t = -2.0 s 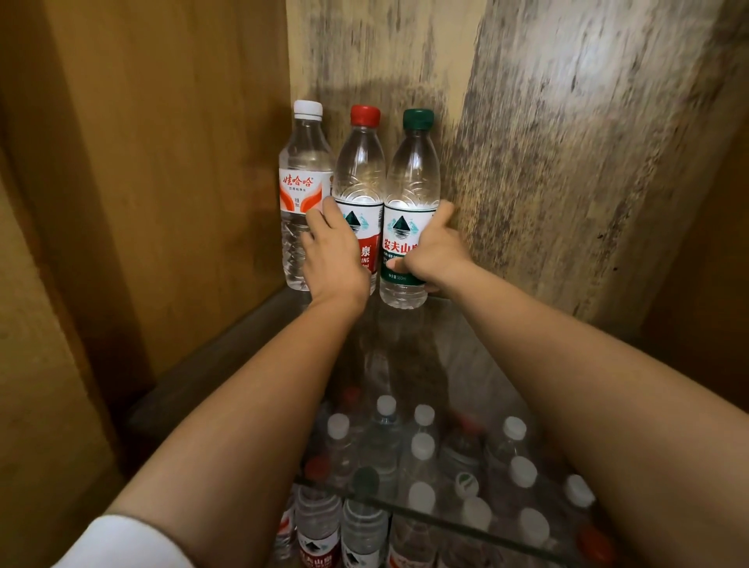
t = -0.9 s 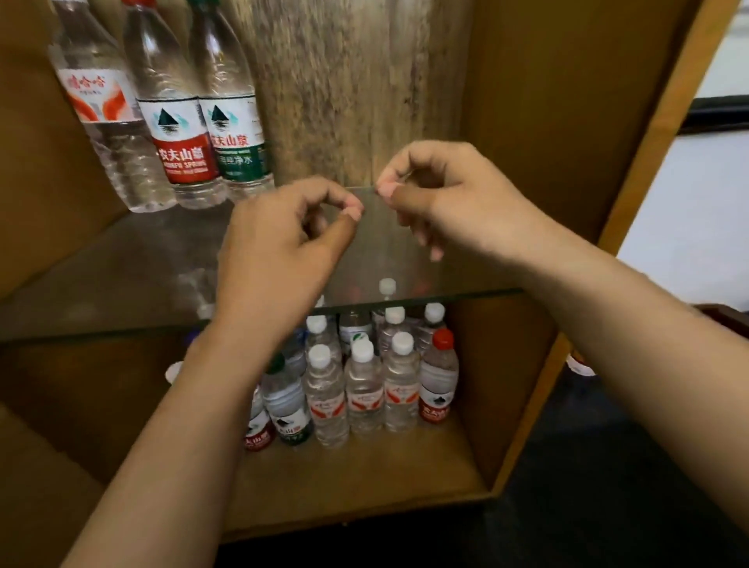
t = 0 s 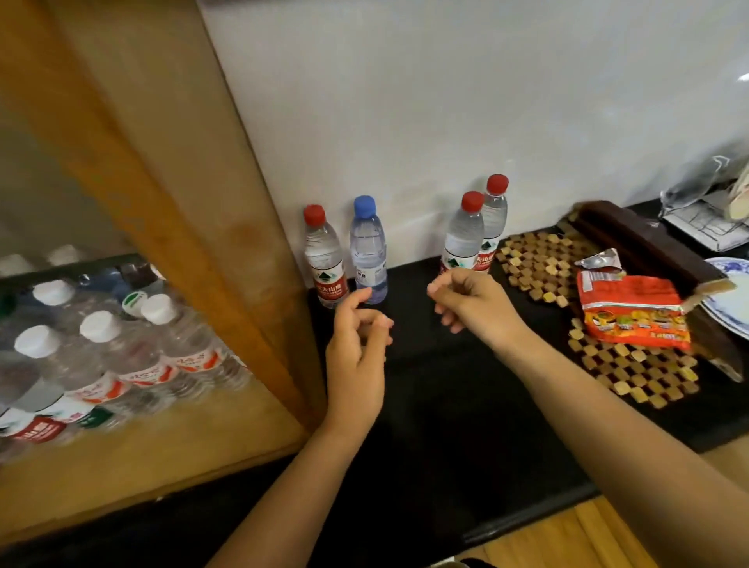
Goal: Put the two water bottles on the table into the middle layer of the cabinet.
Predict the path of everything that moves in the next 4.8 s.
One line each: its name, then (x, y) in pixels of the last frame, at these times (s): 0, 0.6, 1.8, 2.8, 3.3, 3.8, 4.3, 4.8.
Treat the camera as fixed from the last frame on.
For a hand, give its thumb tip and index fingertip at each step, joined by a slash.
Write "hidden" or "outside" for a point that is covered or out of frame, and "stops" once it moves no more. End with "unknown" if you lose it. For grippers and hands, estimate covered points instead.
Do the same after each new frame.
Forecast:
red-capped water bottle: (324, 258) (325, 241) (397, 371) (394, 440) outside hidden outside outside
blue-capped water bottle: (369, 251) (369, 248) (434, 366) (440, 413) (249, 463) hidden outside outside
left hand: (382, 315)/(381, 287) (339, 231)/(295, 231) (398, 350)/(373, 324) (416, 450)/(376, 391) outside/(42, 455) unknown
right hand: (426, 285)/(426, 295) (358, 258)/(375, 226) (450, 382)/(413, 353) (430, 455)/(425, 390) outside/(255, 394) unknown

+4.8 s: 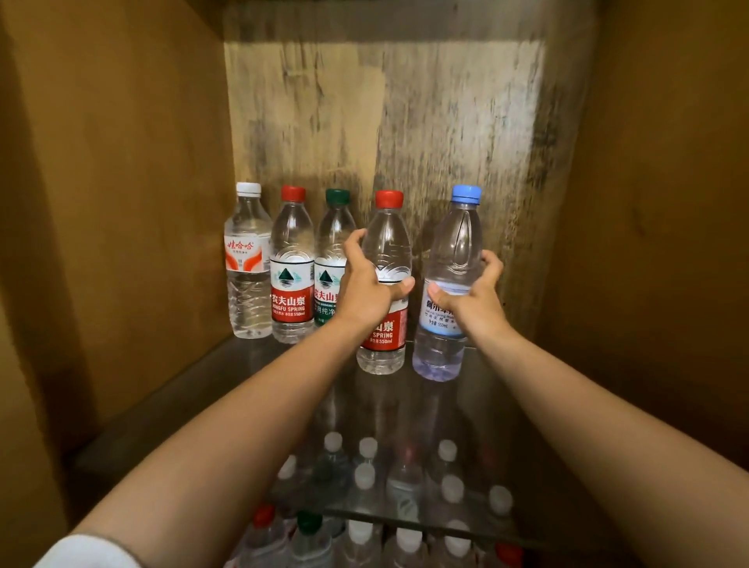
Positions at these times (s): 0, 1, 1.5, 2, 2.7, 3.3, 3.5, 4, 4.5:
red-capped water bottle: (385, 283) (386, 272) (382, 268) (380, 266) (379, 268) (378, 279) stops
blue-capped water bottle: (451, 285) (435, 274) (428, 271) (425, 269) (427, 271) (431, 313) stops
left hand: (409, 284)/(366, 234) (398, 343)/(358, 302) (391, 334)/(355, 300) (392, 335)/(356, 293) (386, 341)/(363, 308) outside outside outside outside/(723, 548)
right hand: (428, 287)/(468, 247) (416, 321)/(439, 288) (410, 313)/(435, 284) (411, 309)/(439, 280) (414, 336)/(444, 279) outside outside outside outside

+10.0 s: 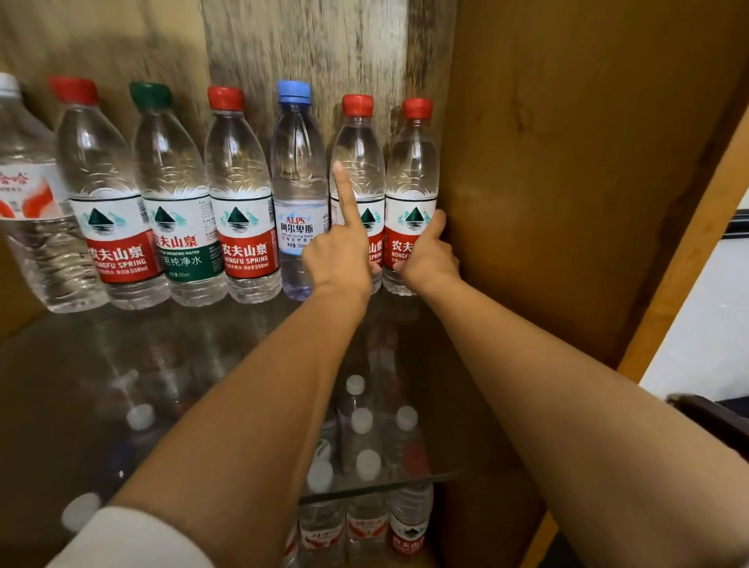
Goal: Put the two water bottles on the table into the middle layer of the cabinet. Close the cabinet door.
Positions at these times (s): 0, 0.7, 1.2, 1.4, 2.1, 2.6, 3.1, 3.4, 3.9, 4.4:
red-capped water bottle: (358, 193) (360, 209) (360, 209) (360, 209) (360, 209) (360, 209) (360, 209) (360, 209) (360, 209) hidden
wooden cabinet door with glass panel: hidden hidden hidden hidden hidden hidden hidden hidden (260, 501) (269, 427)
left hand: (370, 266)/(328, 167) (380, 299)/(371, 256) unknown
right hand: (394, 264)/(436, 214) (408, 308)/(407, 268) unknown

